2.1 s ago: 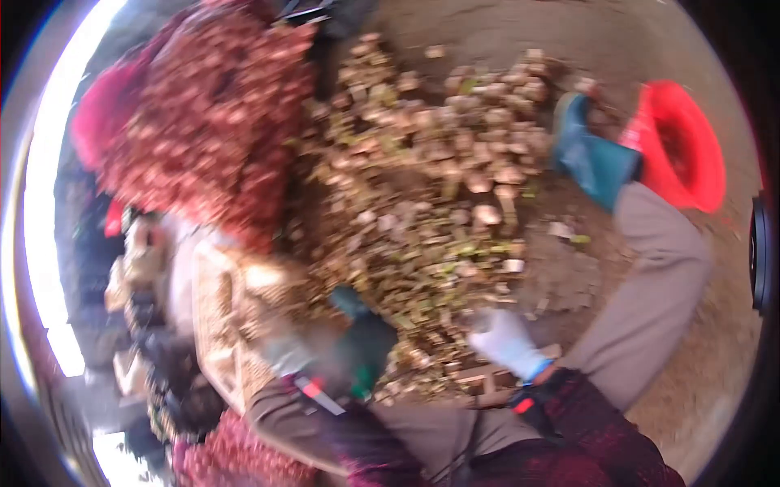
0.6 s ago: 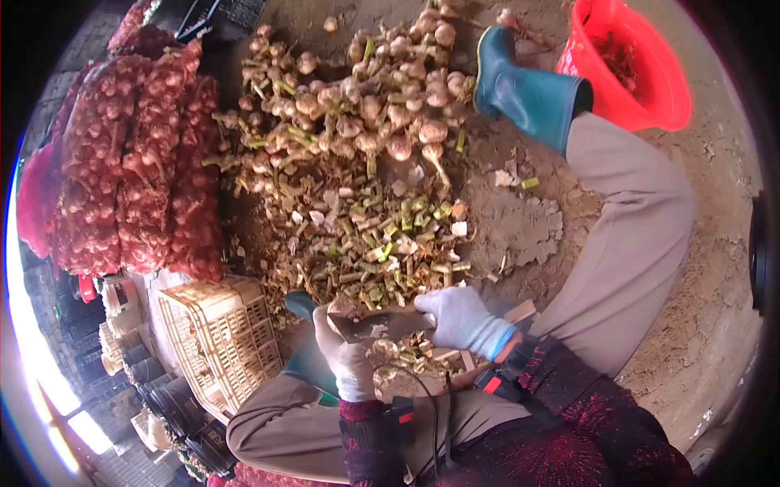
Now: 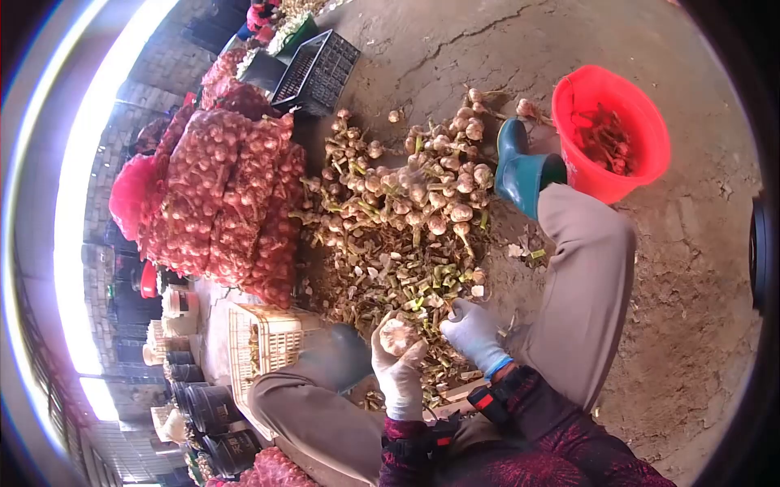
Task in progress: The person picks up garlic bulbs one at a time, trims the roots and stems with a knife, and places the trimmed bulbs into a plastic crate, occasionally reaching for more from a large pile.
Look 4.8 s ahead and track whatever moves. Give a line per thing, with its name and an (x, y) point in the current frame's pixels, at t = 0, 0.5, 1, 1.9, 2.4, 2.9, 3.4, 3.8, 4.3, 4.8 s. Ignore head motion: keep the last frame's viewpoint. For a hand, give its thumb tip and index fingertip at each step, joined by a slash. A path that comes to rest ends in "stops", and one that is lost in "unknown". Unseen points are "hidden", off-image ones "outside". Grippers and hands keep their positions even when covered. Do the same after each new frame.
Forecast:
broad-bladed knife: (448, 309) (435, 313) (389, 341) (408, 313) (419, 297) (423, 311) (439, 294) (451, 281) (408, 307) (388, 354)
garlic bulb: (396, 336) (374, 317) (377, 319) (352, 324) (358, 307) (385, 310) hidden hidden hidden hidden
garlic bulb: hidden hidden hidden hidden hidden hidden hidden hidden (389, 299) (375, 334)
left hand: (419, 343)/(387, 316) (392, 325)/(368, 307) (381, 326)/(375, 314) (352, 328)/(347, 322) (373, 311)/(353, 296) (387, 306)/(386, 305) (291, 335)/(299, 346) (401, 228)/(398, 229) (400, 311)/(384, 290) (382, 337)/(371, 324)
right hand: (446, 320)/(449, 313) (431, 322)/(435, 318) (430, 345)/(427, 336) (441, 337)/(444, 333) (425, 325)/(435, 325) (435, 333)/(440, 328) (440, 328)/(443, 326) (440, 312)/(448, 313) (438, 325)/(442, 315) (428, 353)/(427, 345)

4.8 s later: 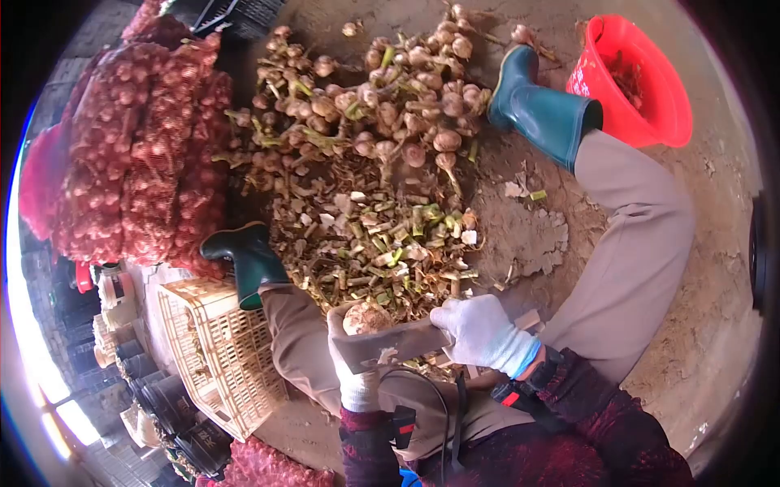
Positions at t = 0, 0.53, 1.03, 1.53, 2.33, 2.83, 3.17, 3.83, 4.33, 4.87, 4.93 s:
broad-bladed knife: (388, 345) (425, 269) (434, 288) (451, 260) (473, 222) (475, 214) (422, 270) (404, 332) (419, 275) (396, 329) (398, 333)
garlic bulb: (366, 320) (342, 331) (373, 273) hidden hidden hidden hidden hidden hidden hidden hidden
garlic bulb: (364, 144) (364, 144) (364, 144) (364, 144) (364, 144) (381, 151) (391, 241) (382, 302) (287, 359) (387, 283) (387, 289)
left hand: (379, 325)/(355, 304) (375, 353)/(330, 310) (400, 289)/(382, 271) (176, 357)/(173, 336) (360, 228)/(356, 209) (388, 175)/(366, 166) (407, 273)/(373, 240) (396, 317)/(362, 304) (354, 347)/(300, 300) (396, 308)/(364, 286) (406, 315)/(363, 290)
right hand: (445, 336)/(442, 325) (462, 291)/(462, 286) (432, 300)/(439, 297) (449, 297)/(454, 293) (464, 268)/(478, 270) (465, 262)/(473, 263) (463, 300)/(468, 287) (448, 327)/(446, 317) (455, 302)/(454, 294) (450, 330)/(448, 315) (450, 332)/(448, 316)

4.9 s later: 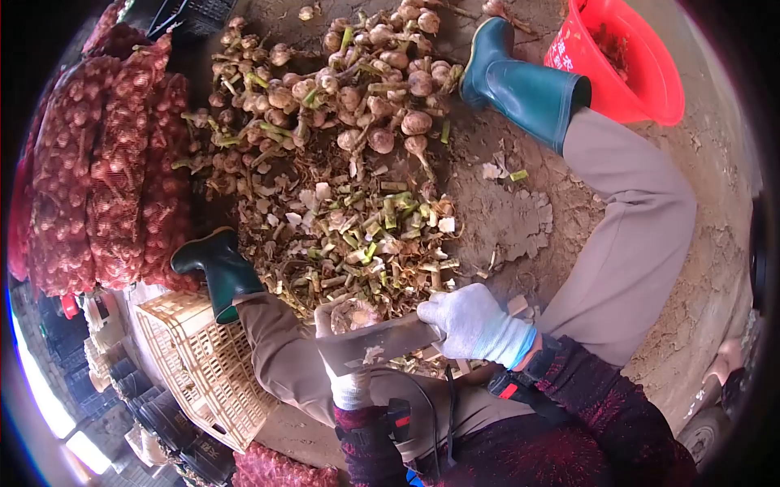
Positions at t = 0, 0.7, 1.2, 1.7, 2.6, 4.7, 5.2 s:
broad-bladed knife: (378, 342) (399, 266) (415, 289) (410, 281) (397, 262) (420, 241) (460, 203)
garlic bulb: (355, 318) (278, 475) (371, 270) hidden hidden hidden hidden
garlic bulb: (381, 140) (381, 140) (381, 140) (381, 140) (381, 140) (381, 140) (367, 152)
left hand: (384, 327)/(336, 300) (369, 367)/(306, 322) (361, 309)/(348, 283) (174, 384)/(166, 368) (347, 260)/(312, 217) (265, 209)/(255, 199) (366, 145)/(349, 148)
right hand: (435, 336)/(430, 320) (445, 296)/(445, 287) (430, 309)/(434, 304) (430, 302)/(436, 297) (446, 294)/(450, 280) (432, 294)/(434, 287) (450, 256)/(460, 257)

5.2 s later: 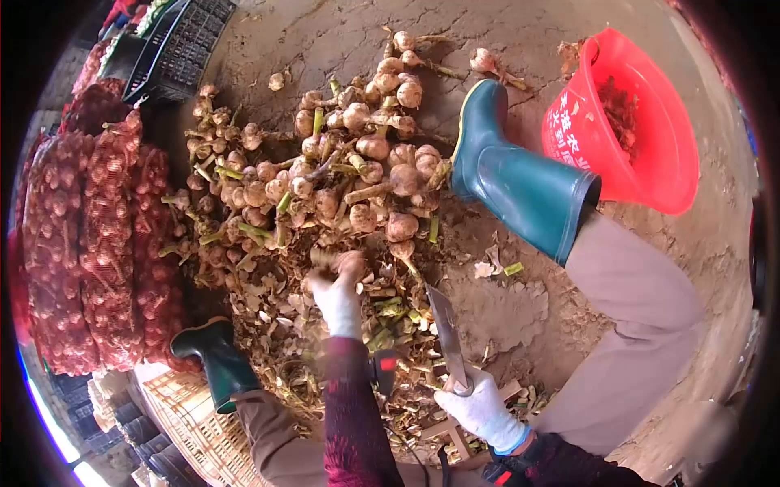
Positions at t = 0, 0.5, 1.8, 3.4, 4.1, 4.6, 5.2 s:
broad-bladed knife: (447, 335) (448, 334) outside (409, 371) (439, 339) (420, 364) (363, 482)
garlic bulb: (351, 263) (400, 279) (335, 480) (257, 482) hidden hidden hidden
garlic bulb: hidden hidden hidden hidden hidden (318, 371) outside
left hand: (348, 258)/(332, 256) (374, 307)/(382, 267) (361, 485)/(324, 462) (255, 478)/(252, 468) (358, 239)/(361, 210) (346, 390)/(317, 358) outside/(315, 470)
right hand: (437, 393)/(447, 391) (439, 396)/(451, 395) (419, 483)/(411, 474) (423, 415)/(422, 415) (429, 399)/(438, 396) (431, 423)/(434, 412) (424, 476)/(418, 468)

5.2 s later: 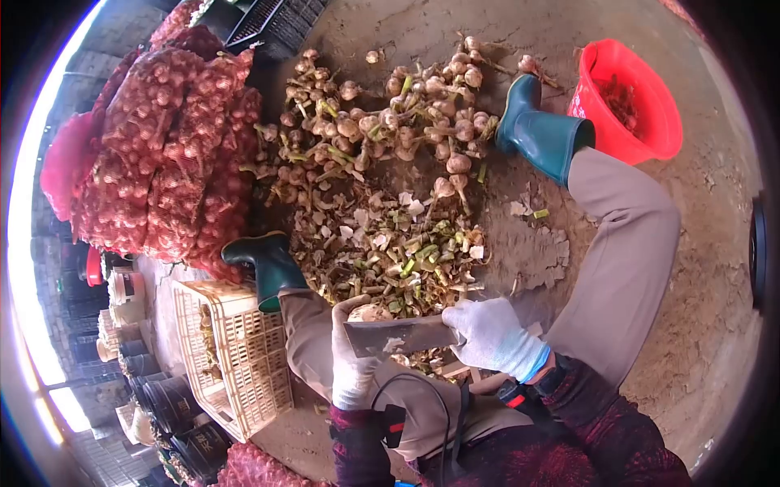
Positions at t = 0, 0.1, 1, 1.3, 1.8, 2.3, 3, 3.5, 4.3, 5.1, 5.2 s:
broad-bladed knife: (397, 336) (399, 337) (438, 285) (443, 291) (442, 271) (460, 233) (425, 270) (405, 333) (436, 276) (458, 248) (460, 245)
garlic bulb: (369, 317) (372, 315) (366, 306) (393, 278) hidden hidden hidden hidden hidden hidden hidden
garlic bulb: hidden hidden hidden hidden hidden (388, 109) (395, 267) (380, 314) (362, 313) (251, 346) hidden
left hand: (399, 343)/(361, 299) (400, 338)/(368, 300) (387, 313)/(359, 289) (409, 293)/(393, 273) (220, 338)/(220, 315) (402, 127)/(390, 116) (413, 281)/(387, 254) (389, 324)/(362, 301) (388, 322)/(355, 292) (265, 327)/(259, 313) (227, 324)/(226, 308)
right hand: (457, 337)/(453, 324) (456, 339)/(452, 325) (462, 311)/(463, 303) (443, 306)/(448, 305) (454, 302)/(457, 299) (456, 267)/(466, 267) (456, 308)/(456, 297) (463, 334)/(457, 322) (472, 297)/(471, 293) (460, 308)/(461, 304) (461, 305)/(463, 300)

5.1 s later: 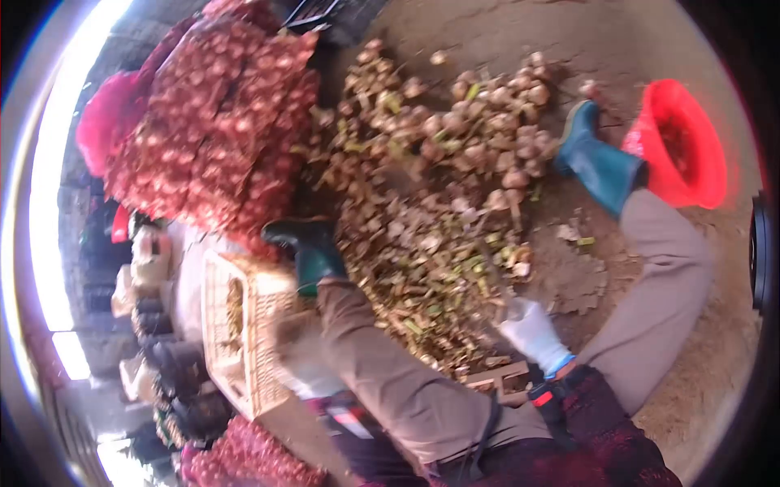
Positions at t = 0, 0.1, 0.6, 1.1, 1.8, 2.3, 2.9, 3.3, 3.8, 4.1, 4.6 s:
broad-bladed knife: (510, 264) (513, 261) (527, 247) (505, 265) (449, 337) (501, 299) (465, 310) (499, 272) (501, 295) (511, 269) (516, 259)
garlic bulb: hidden hidden hidden (485, 267) (421, 314) (459, 320) (447, 296) (448, 287) (457, 277) (328, 312) hidden
left hand: (312, 315)/(306, 299) (270, 305)/(270, 288) (452, 152)/(454, 151) (491, 304)/(476, 264) (418, 329)/(409, 308) (464, 325)/(437, 291) (456, 307)/(439, 286) (467, 315)/(444, 273) (467, 299)/(450, 266) (335, 353)/(328, 334) (456, 168)/(445, 155)
right hand: (503, 323)/(504, 319) (506, 320)/(507, 315) (523, 288)/(526, 285) (525, 306)/(528, 297) (496, 346)/(499, 334) (513, 314)/(516, 310) (505, 316)/(506, 311) (520, 302)/(522, 299) (510, 313)/(512, 312) (511, 313)/(511, 304) (513, 301)/(514, 294)

